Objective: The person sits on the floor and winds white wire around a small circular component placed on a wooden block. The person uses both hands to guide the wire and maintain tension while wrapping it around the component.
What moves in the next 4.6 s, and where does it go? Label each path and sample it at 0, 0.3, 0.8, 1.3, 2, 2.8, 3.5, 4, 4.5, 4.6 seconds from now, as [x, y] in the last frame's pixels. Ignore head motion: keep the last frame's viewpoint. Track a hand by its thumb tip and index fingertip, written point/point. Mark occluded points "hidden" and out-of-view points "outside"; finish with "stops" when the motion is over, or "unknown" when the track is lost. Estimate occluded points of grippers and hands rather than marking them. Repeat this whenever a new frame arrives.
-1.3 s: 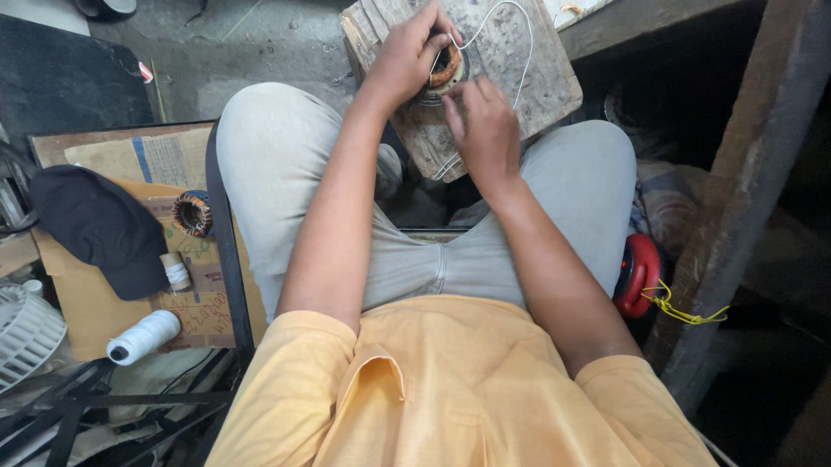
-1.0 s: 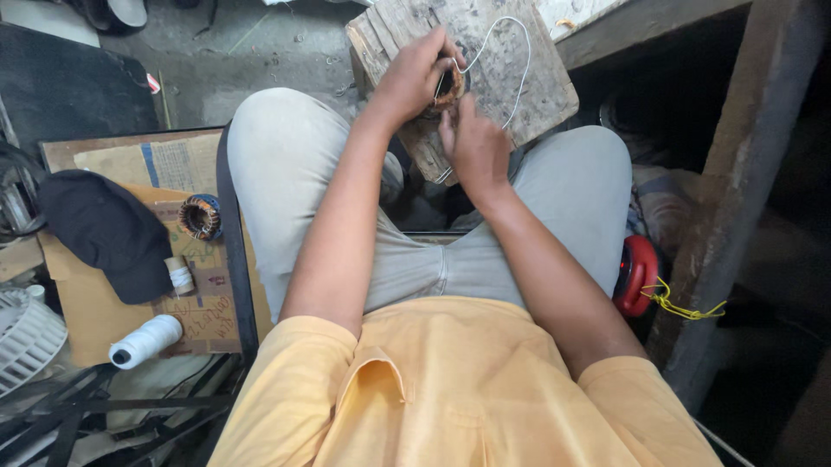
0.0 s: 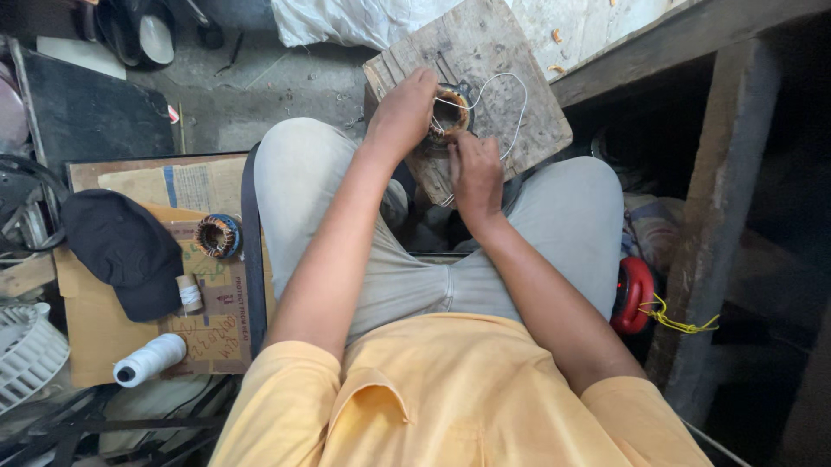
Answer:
right hand: [451, 147]/[454, 138] [445, 150]/[455, 130] [443, 141]/[452, 111] [446, 143]/[443, 112] [445, 118]/[448, 136] [441, 129]/[444, 124] [436, 114]/[447, 107] [439, 112]/[451, 105] [458, 107]/[464, 100] [461, 101]/[469, 93]

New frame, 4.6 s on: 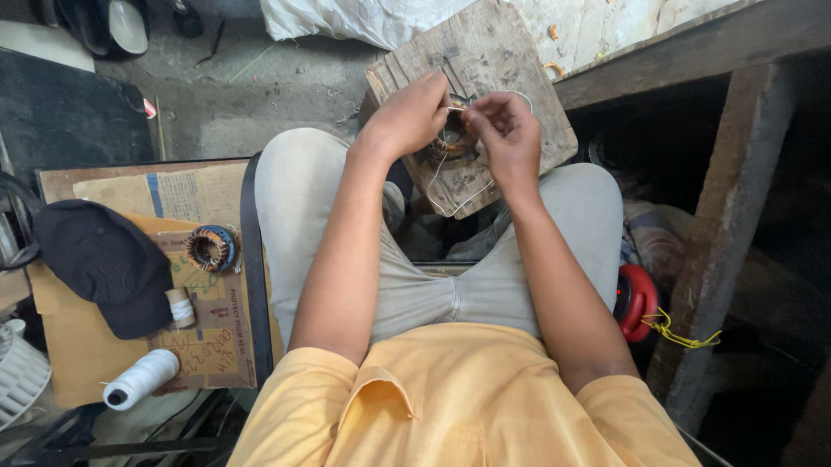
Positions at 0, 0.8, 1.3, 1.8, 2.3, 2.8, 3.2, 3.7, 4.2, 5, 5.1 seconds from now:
white lacing string: [522, 96] [475, 169] [506, 159] [496, 162] [469, 242] [441, 181] [467, 152] [450, 163] [464, 160] [486, 182] [478, 188]
left hand: [443, 109]/[438, 102] [448, 110]/[442, 102] [448, 113]/[442, 104] [461, 116]/[453, 107] [483, 126]/[481, 121] [481, 133]/[481, 126] [476, 125]/[471, 121] [464, 101]/[466, 103] [469, 111]/[476, 114] [453, 145]/[462, 137] [453, 146]/[462, 137]
right hand: [470, 114]/[478, 106] [450, 315]/[437, 296] [443, 166]/[463, 171] [568, 212]/[549, 207] [536, 304]/[556, 290] [480, 143]/[488, 131] [511, 157]/[506, 147] [460, 160]/[476, 152] [470, 165]/[478, 181] [502, 185]/[499, 179] [488, 199]/[489, 202]

